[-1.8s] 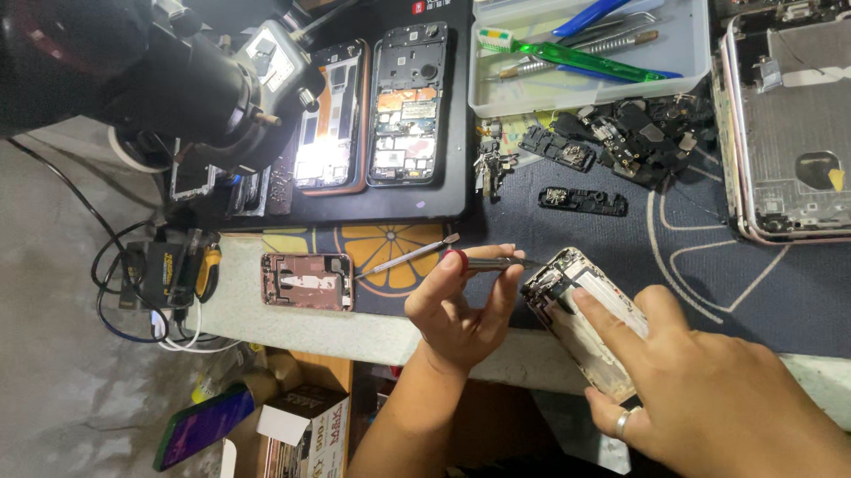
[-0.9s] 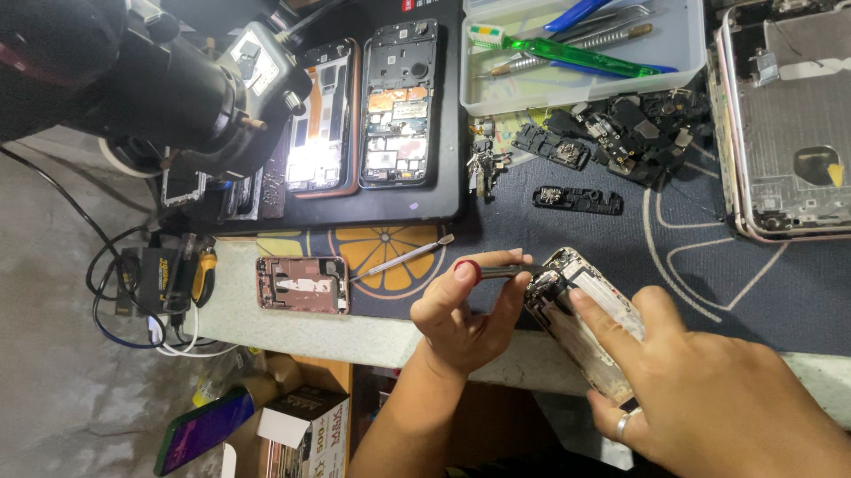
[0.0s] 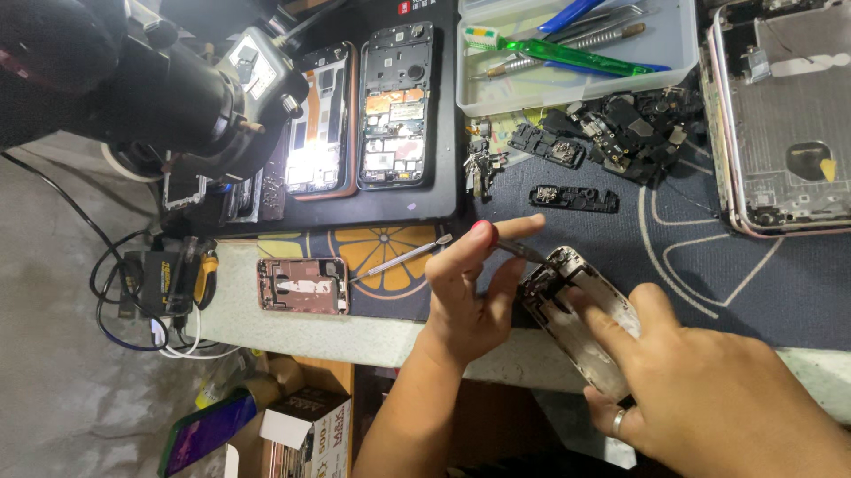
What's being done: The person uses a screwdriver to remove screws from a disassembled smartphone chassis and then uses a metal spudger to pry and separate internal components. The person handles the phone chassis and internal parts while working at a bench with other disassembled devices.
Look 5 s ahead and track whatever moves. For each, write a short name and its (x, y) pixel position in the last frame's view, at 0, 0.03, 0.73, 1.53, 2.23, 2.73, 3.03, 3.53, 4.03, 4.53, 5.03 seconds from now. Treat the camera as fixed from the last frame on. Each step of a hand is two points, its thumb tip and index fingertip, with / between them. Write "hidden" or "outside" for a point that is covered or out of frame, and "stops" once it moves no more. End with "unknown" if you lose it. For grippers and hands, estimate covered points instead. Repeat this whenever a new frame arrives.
red-capped precision screwdriver: (519, 248) (519, 247) (539, 239) (514, 247) (517, 246) (520, 243) (506, 237) (504, 245) (510, 256) stops
left hand: (518, 263)/(483, 235) (517, 262)/(485, 234) (539, 255)/(522, 216) (542, 257)/(501, 220) (537, 250)/(491, 214) (541, 264)/(488, 220) (532, 249)/(471, 212) (526, 252)/(469, 222) (532, 263)/(482, 244) (535, 266)/(489, 231) (535, 264)/(498, 240)
right hand: (595, 401)/(589, 305) (595, 400)/(589, 305) (596, 399)/(591, 310) (594, 401)/(607, 327) (593, 398)/(588, 309) (595, 402)/(577, 302) (594, 402)/(581, 301) (600, 398)/(587, 305) (615, 415)/(594, 305) (628, 404)/(598, 312) (627, 407)/(596, 312)

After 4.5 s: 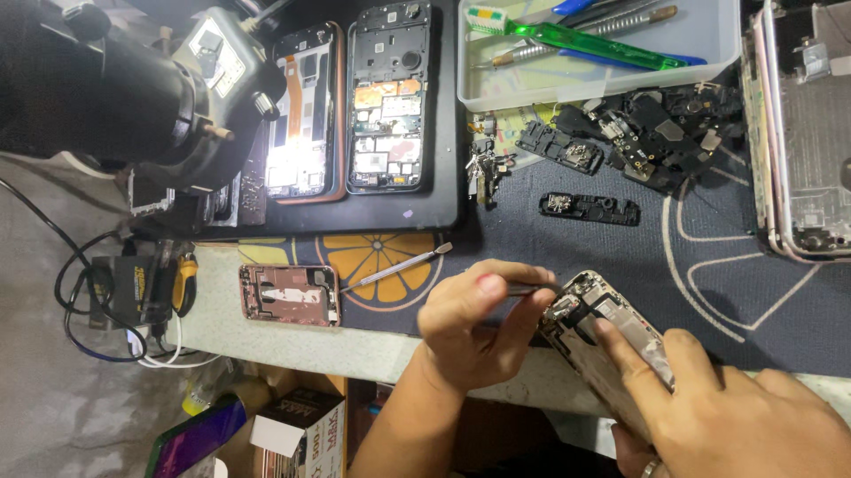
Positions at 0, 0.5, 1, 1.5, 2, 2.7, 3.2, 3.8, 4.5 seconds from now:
red-capped precision screwdriver: (524, 288) (527, 291) (531, 284) (514, 290) (528, 291) (506, 289) (515, 289) (521, 286) (502, 291)
left hand: (548, 296)/(499, 273) (548, 293)/(509, 283) (551, 288)/(508, 273) (534, 289)/(482, 280) (546, 294)/(504, 279) (534, 291)/(474, 284) (542, 290)/(486, 286) (546, 289)/(493, 275) (528, 286)/(469, 289)
right hand: (642, 429)/(610, 328) (640, 433)/(608, 328) (633, 433)/(612, 325) (658, 445)/(609, 325) (641, 443)/(609, 327) (624, 424)/(609, 321) (610, 351)/(599, 277) (601, 347)/(597, 272) (597, 353)/(585, 283)

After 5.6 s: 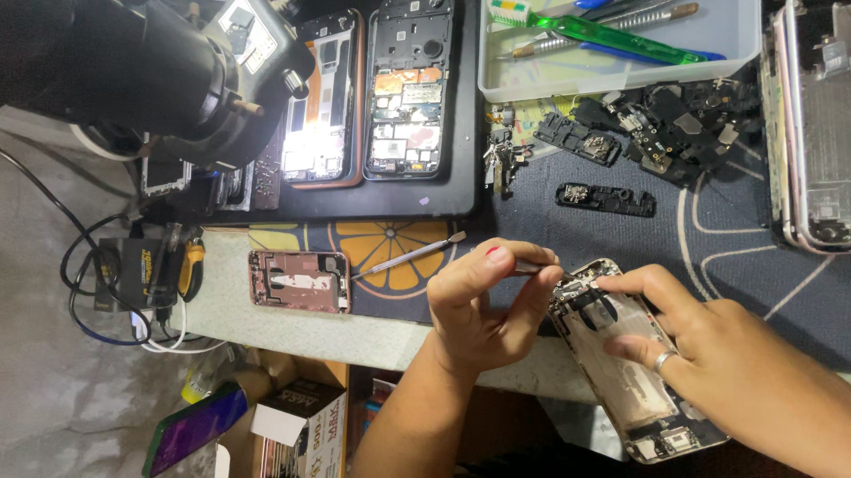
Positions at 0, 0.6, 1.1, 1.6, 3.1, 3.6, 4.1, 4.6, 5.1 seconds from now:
red-capped precision screwdriver: (528, 266) (519, 270) (486, 319) (499, 323) (500, 301) (495, 301) (484, 302) (476, 301) (477, 300)
gold smartphone chassis: (633, 361) (627, 361) (622, 366) (621, 365) (625, 366) (626, 366) (623, 363) (607, 366) (605, 369)
left hand: (553, 273)/(495, 252) (548, 273)/(490, 253) (503, 323)/(437, 324) (521, 325)/(460, 320) (515, 306)/(461, 296) (501, 307)/(443, 290) (496, 306)/(441, 293) (486, 307)/(426, 298) (490, 305)/(431, 293)
right hand: (613, 338)/(610, 286) (611, 340)/(618, 294) (605, 347)/(593, 292) (605, 344)/(592, 288) (605, 343)/(590, 287) (602, 345)/(583, 301) (609, 346)/(586, 299) (600, 359)/(586, 288) (599, 363)/(586, 293)

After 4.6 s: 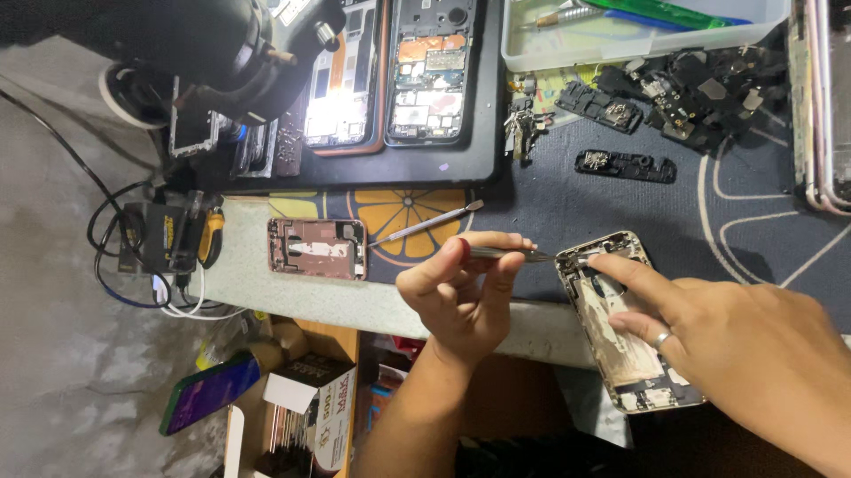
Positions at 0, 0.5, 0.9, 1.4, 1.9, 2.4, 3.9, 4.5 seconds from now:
red-capped precision screwdriver: (503, 254) (502, 254) (508, 249) (590, 352) (512, 286) (510, 292) (516, 287) (515, 286)
left hand: (510, 263)/(455, 246) (514, 262)/(459, 243) (521, 258)/(467, 238) (596, 386)/(594, 409) (523, 295)/(465, 290) (520, 294)/(466, 289) (533, 289)/(478, 274) (532, 290)/(476, 276)
right hand: (618, 324)/(606, 258) (618, 328)/(607, 262) (623, 327)/(602, 257) (662, 325)/(583, 255) (627, 325)/(595, 252) (603, 286)/(578, 258) (561, 153)/(563, 141) (634, 286)/(626, 262)

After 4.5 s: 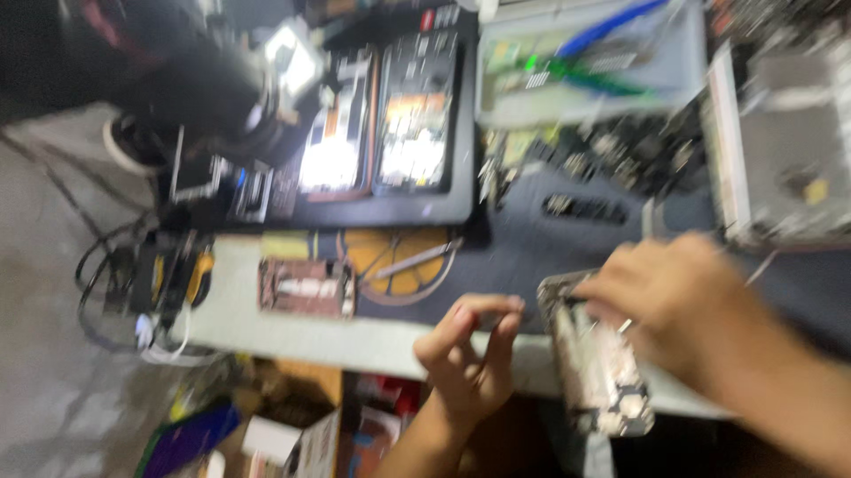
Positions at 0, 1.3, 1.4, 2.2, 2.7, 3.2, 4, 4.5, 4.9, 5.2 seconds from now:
gold smartphone chassis: (596, 352) (609, 366) (610, 365) (596, 358) (594, 360) (593, 360) stops
small flex cable with metal bracket: hidden (581, 312) (583, 312) (571, 310) (568, 308) (574, 318) (571, 309) (507, 186) (500, 188) (500, 188)
right hand: (596, 316)/(588, 295) (589, 320)/(582, 302) (602, 325)/(577, 300) (617, 324)/(591, 312) (602, 325)/(578, 299) (603, 331)/(587, 305) (581, 315)/(587, 293) (514, 177)/(529, 175) (514, 172)/(533, 181) (581, 319)/(579, 294)

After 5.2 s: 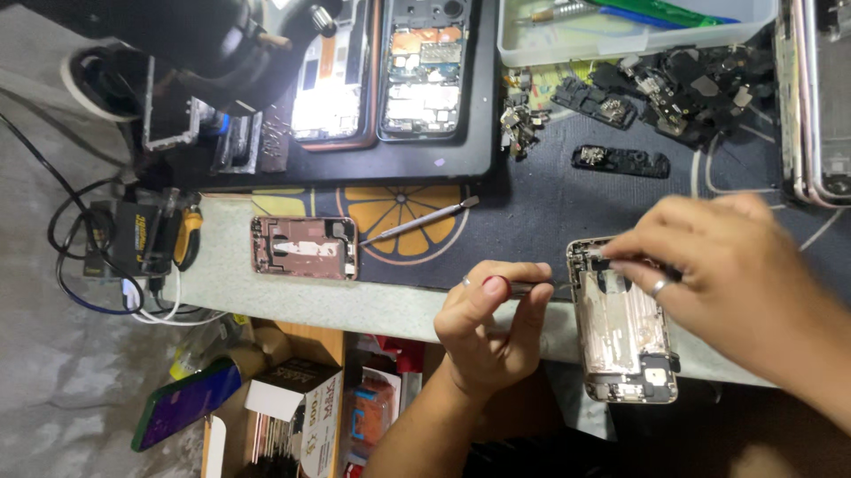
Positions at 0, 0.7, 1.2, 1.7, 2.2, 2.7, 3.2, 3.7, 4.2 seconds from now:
red-capped precision screwdriver: (524, 288) (524, 297) (529, 292) (528, 292) (509, 255) (498, 233) (491, 252) (481, 263) (486, 260)
gold smartphone chassis: (621, 321) (629, 322) (632, 323) (632, 324) (633, 322) (633, 320) (626, 292) (650, 266) (654, 251)
left hand: (545, 286)/(492, 282) (546, 293)/(488, 294) (545, 289)/(495, 298) (544, 291)/(497, 296) (521, 259)/(468, 250) (489, 238)/(441, 222) (488, 252)/(438, 240) (480, 266)/(424, 255) (488, 269)/(436, 260)
right hand: (609, 280)/(608, 253) (636, 302)/(601, 268) (619, 301)/(591, 257) (635, 303)/(599, 263) (631, 300)/(604, 262) (630, 302)/(616, 257) (619, 364)/(632, 289) (662, 326)/(662, 243) (663, 304)/(669, 224)

